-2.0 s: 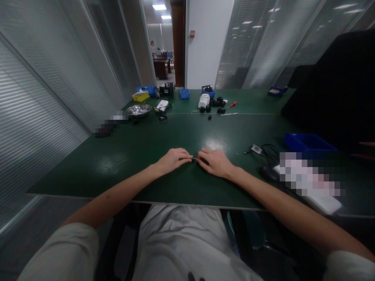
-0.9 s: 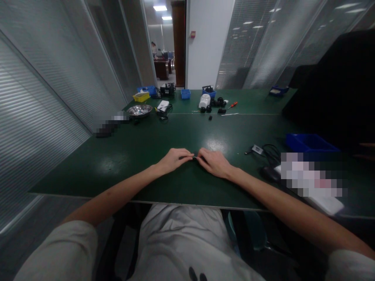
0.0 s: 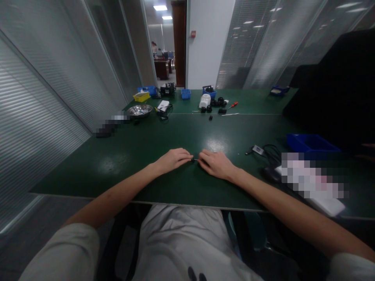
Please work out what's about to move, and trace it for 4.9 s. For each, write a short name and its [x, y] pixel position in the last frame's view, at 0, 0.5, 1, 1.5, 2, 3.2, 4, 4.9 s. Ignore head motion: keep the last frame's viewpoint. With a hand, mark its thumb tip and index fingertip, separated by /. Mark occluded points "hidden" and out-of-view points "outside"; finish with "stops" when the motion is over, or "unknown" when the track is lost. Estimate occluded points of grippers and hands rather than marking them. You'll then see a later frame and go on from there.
small screwdriver with black handle: [199, 161] [198, 159] [196, 159] [197, 159] [198, 160] [203, 154] stops
small black plastic part: [194, 160] [193, 159] [193, 159] [193, 159] [192, 159] [192, 159] [97, 146] hidden
left hand: [190, 161]/[195, 159] [191, 160]/[195, 159] [193, 161]/[195, 160] [194, 160]/[195, 159] [190, 157]/[192, 157] [192, 162]/[195, 160] [97, 149]/[98, 147] [88, 148]/[89, 147]

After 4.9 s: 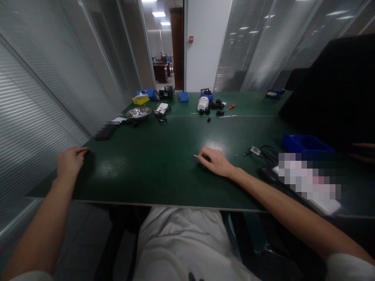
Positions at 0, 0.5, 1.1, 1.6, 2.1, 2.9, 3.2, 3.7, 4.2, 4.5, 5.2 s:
small black plastic part: hidden hidden hidden hidden [91, 152] [194, 159] [193, 161] stops

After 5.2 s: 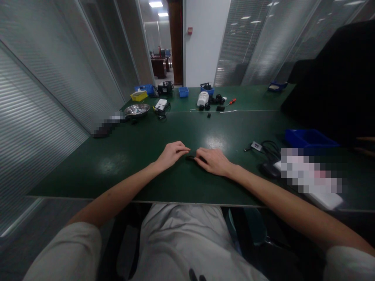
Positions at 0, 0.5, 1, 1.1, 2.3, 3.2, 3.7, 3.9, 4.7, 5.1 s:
small screwdriver with black handle: [197, 158] [199, 154] [202, 150] [203, 150] [202, 150] [201, 151] [202, 151] [201, 153] [198, 157] [198, 157]
small black plastic part: [190, 158] [190, 158] [189, 156] [189, 155] [88, 148] hidden hidden hidden hidden hidden
small black plastic part: hidden hidden hidden hidden hidden hidden hidden [102, 146] [187, 157] [189, 159]
left hand: [188, 152]/[191, 152] [186, 151]/[190, 151] [189, 158]/[192, 155] [189, 157]/[192, 155] [89, 148]/[88, 147] [91, 149]/[87, 149] [91, 148]/[86, 150] [103, 147]/[100, 146] [187, 161]/[189, 153] [189, 160]/[190, 158]
right hand: [196, 160]/[198, 160] [199, 154]/[199, 155] [200, 151]/[201, 152] [200, 151]/[201, 152] [200, 152]/[201, 153] [200, 152]/[202, 153] [200, 153]/[201, 153] [199, 154]/[200, 154] [198, 159]/[198, 158] [197, 159]/[198, 158]

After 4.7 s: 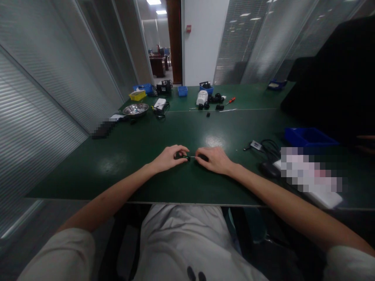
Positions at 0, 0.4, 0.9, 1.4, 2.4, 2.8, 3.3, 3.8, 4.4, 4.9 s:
small black plastic part: [187, 158] [188, 159] [189, 159] [189, 158] [188, 158] [176, 153] [89, 149] hidden hidden hidden
left hand: [187, 161]/[189, 154] [188, 161]/[190, 159] [188, 159]/[190, 159] [187, 160]/[190, 159] [187, 161]/[189, 157] [175, 154]/[178, 152] [89, 149]/[87, 149] stops

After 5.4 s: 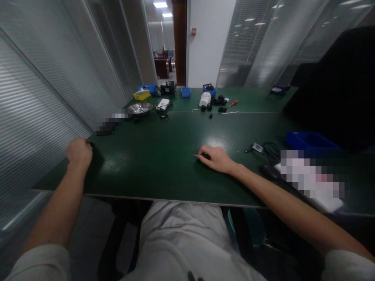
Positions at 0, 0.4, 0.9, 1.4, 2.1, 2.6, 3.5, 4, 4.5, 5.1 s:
small black plastic part: hidden [131, 140] [194, 158] [190, 157] [192, 158] [192, 157] [192, 158] [191, 156] [190, 157] [188, 153]
left hand: [91, 144]/[89, 144] [131, 143]/[132, 141] [192, 159]/[198, 146] [191, 158]/[193, 156] [191, 159]/[193, 158] [190, 158]/[193, 157] [191, 159]/[193, 157] [190, 154]/[191, 155] [185, 151]/[189, 153] [187, 155]/[190, 153]

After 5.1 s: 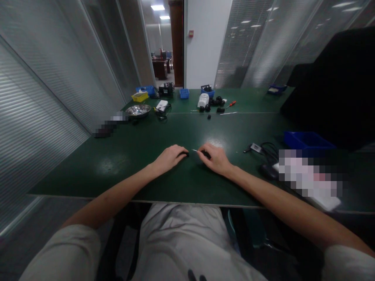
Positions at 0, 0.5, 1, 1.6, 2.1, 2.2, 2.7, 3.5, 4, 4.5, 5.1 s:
small screwdriver with black handle: [200, 152] [200, 152] [200, 152] [200, 153] [200, 153] [200, 153] [198, 155] [199, 159] [197, 158] stops
small black plastic part: [187, 155] [92, 146] [86, 148] hidden hidden hidden hidden hidden hidden hidden hidden
small black plastic part: hidden hidden hidden hidden hidden hidden [105, 144] [189, 159] stops
left hand: [186, 157]/[189, 154] [94, 146]/[94, 145] [88, 149]/[85, 147] [85, 148]/[84, 146] unknown
right hand: [199, 153]/[200, 154] [199, 153]/[200, 154] [199, 154]/[200, 154] [199, 154]/[200, 155] [199, 154]/[200, 155] [199, 154]/[200, 155] [197, 156]/[198, 156] [198, 160]/[199, 159] [196, 160]/[198, 159] stops

